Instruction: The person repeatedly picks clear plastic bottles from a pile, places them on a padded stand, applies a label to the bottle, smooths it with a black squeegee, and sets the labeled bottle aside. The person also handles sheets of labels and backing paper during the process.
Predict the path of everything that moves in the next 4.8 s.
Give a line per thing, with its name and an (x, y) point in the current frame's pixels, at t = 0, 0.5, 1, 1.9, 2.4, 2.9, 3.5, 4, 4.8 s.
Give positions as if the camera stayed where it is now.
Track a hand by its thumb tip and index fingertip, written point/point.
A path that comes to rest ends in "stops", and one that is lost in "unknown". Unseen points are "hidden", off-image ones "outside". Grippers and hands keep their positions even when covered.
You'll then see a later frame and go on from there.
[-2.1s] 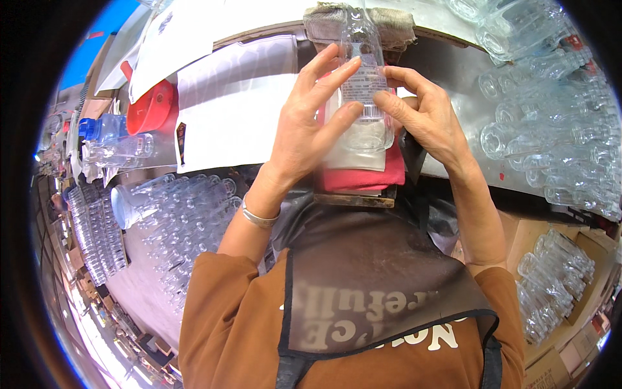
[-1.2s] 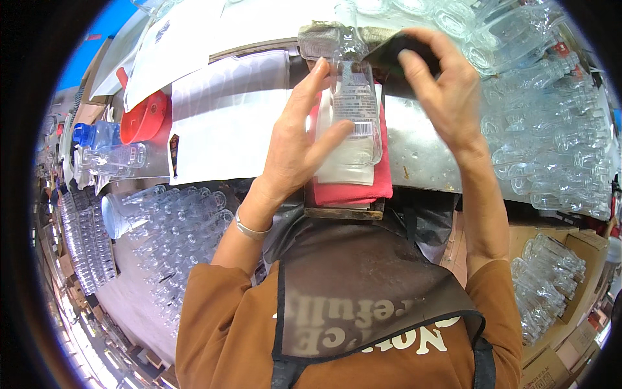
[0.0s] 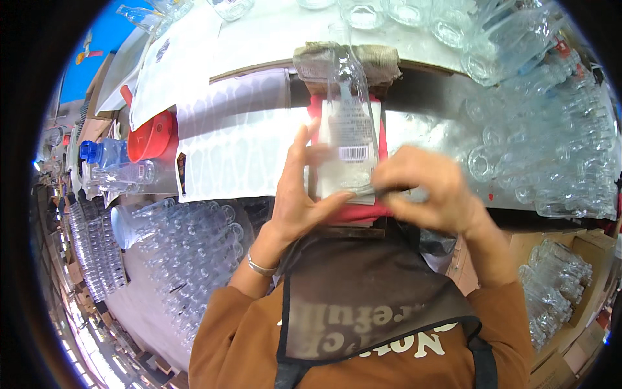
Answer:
clear bottle: (350, 122) (345, 99) (209, 46) (228, 26) stops
clear bottle: hidden hidden hidden outside (358, 124) (361, 122) (368, 123) (368, 123) (355, 121)
black squeegee: (389, 190) (327, 165) (436, 140) (415, 156) (408, 194) (399, 210) (419, 213) (428, 221) hidden
black tie-shaped label: (182, 171) (182, 171) (182, 171) (182, 171) (182, 171) (182, 171) (198, 173) (212, 174) (357, 127)
clear barcode label: (352, 134) (346, 107) hidden hidden (206, 15) (206, 15) hidden hidden hidden
left hand: (347, 195)/(300, 120) (346, 34)/(328, 14) unknown
right hand: (390, 177)/(385, 159) (357, 144)/(351, 135) (448, 127)/(446, 105) (431, 144)/(425, 124) (385, 139)/(348, 119) (379, 157)/(385, 122) (411, 168)/(406, 144) (416, 175)/(417, 142) (373, 197)/(380, 143)

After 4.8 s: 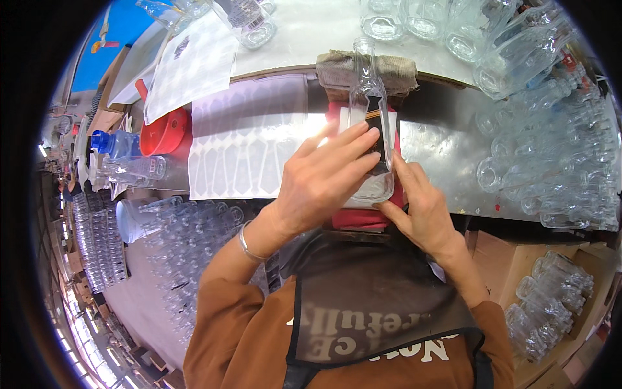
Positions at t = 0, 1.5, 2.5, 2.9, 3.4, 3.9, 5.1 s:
black squeegee: hidden (412, 221) (428, 128) (394, 59) (410, 80) (425, 104) (409, 145)
left hand: (364, 175)/(374, 159) (358, 158)/(348, 117) (369, 168)/(346, 118) (372, 172)/(346, 119) (373, 204)/(339, 131) (365, 205)/(332, 126) (349, 84)/(367, 105)
right hand: (385, 203)/(395, 151) (391, 161)/(390, 145) (439, 114)/(428, 103) (399, 64)/(392, 43) (373, 182)/(358, 172) (416, 126)/(410, 112) (373, 83)/(380, 112)

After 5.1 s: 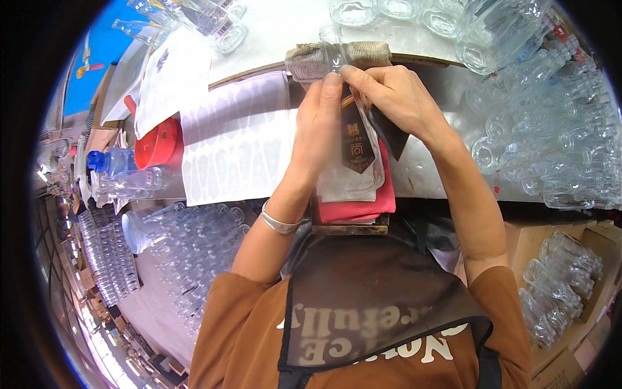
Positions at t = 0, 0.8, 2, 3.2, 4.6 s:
clear bottle: (352, 122) (350, 119) (359, 117) (351, 120) (376, 115)
black squeegee: (392, 131) (398, 169) (412, 128) (381, 193) (434, 197)
black tie-shaped label: (355, 133) (351, 133) (362, 131) (355, 127) (367, 125)
left hand: (323, 76)/(346, 94) (332, 67)/(346, 85) (349, 81)/(349, 97) (357, 190)/(307, 117) (181, 60)/(164, 62)
right hand: (345, 71)/(360, 101) (358, 118)/(359, 99) (420, 82)/(393, 89) (393, 179)/(374, 163) (423, 149)/(428, 132)

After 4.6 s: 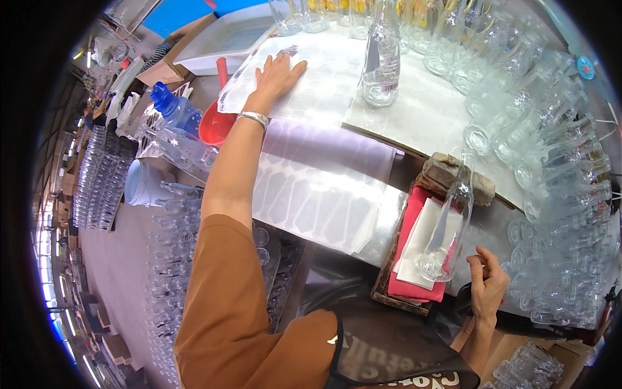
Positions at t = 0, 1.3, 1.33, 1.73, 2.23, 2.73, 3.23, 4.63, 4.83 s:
clear bottle: (450, 222) (447, 219) (445, 219) (441, 214) (439, 214) (444, 215) (443, 216) (452, 213) (450, 221)
black squeegee: (466, 297) (437, 313) (438, 313) (444, 305) (452, 294) (459, 283) (453, 277) hidden (490, 190)
clear barcode label: (288, 52) (310, 103) (308, 107) (463, 189) (455, 235) (458, 244) (452, 238) (458, 231) (460, 239)
left hand: (306, 67)/(285, 55) (311, 121)/(310, 103) (307, 120)/(309, 106) (424, 224)/(451, 188) (432, 241)/(453, 212) (437, 236)/(449, 207) (437, 240)/(455, 213) (436, 274)/(421, 205) (434, 273)/(417, 205)
right hand: (473, 261)/(480, 249) (438, 280)/(459, 251) (438, 279)/(458, 249) (433, 274)/(453, 249) (431, 272)/(454, 248) (464, 239)/(461, 224) (452, 236)/(455, 217) (432, 264)/(429, 263) (489, 194)/(490, 185)

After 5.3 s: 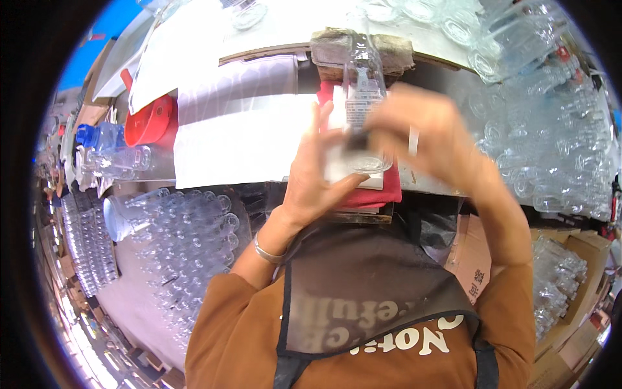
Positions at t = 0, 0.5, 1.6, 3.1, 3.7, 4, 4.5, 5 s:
clear bottle: (365, 102) (360, 105) outside outside stops
clear bottle: hidden hidden hidden hidden (366, 100) (362, 99) (353, 97) (353, 97)
black squeegee: (360, 141) (419, 66) (422, 195) (424, 184) (396, 188) (399, 194) (430, 191) (308, 149)
clear barcode label: (364, 110) (360, 119) hidden hidden outside stops
right hand: (381, 140)/(374, 124) (419, 75)/(419, 57) (430, 198)/(430, 183) (436, 183)/(427, 165) (378, 130)/(380, 110) (380, 134)/(385, 107) (424, 135)/(419, 122) (267, 106)/(251, 68)

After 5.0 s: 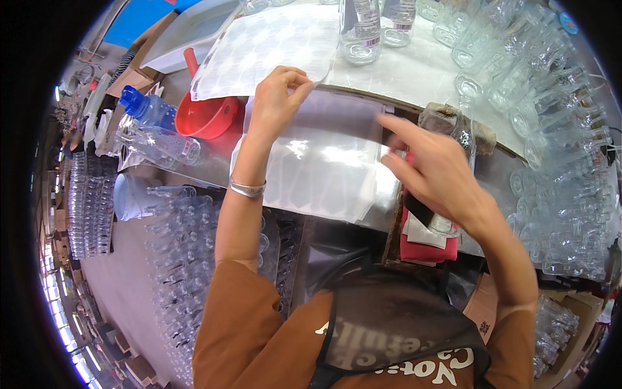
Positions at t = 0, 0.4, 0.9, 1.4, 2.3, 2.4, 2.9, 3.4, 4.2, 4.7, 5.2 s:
black squeegee: (419, 209) (372, 155) (366, 150) (375, 154) (396, 194) (396, 198) (429, 120) (465, 230) (539, 282) (530, 280) (529, 278)
glossy white backing sheet: (269, 51) (271, 52) (272, 40) (233, 54) (212, 42) (198, 41) (374, 21) (425, 110) (532, 204) (523, 212) (524, 208)
left hand: (311, 85)/(307, 84) (317, 80)/(309, 84) (254, 39)/(260, 41) (180, 78)/(185, 74) (195, 32)/(200, 32) (176, 31)/(178, 31) (360, 104)/(367, 45) (248, 87)/(252, 75) (356, 228)/(357, 202) (344, 212)/(347, 203) (327, 176)/(327, 174)
right hand: (388, 157)/(383, 116) (343, 121)/(331, 80) (337, 116)/(332, 73) (340, 120)/(335, 81) (355, 158)/(352, 131) (355, 160)/(352, 133) (385, 27)/(381, 45) (455, 148)/(439, 151) (573, 241)/(565, 208) (565, 241)/(558, 212) (557, 240)/(551, 214)

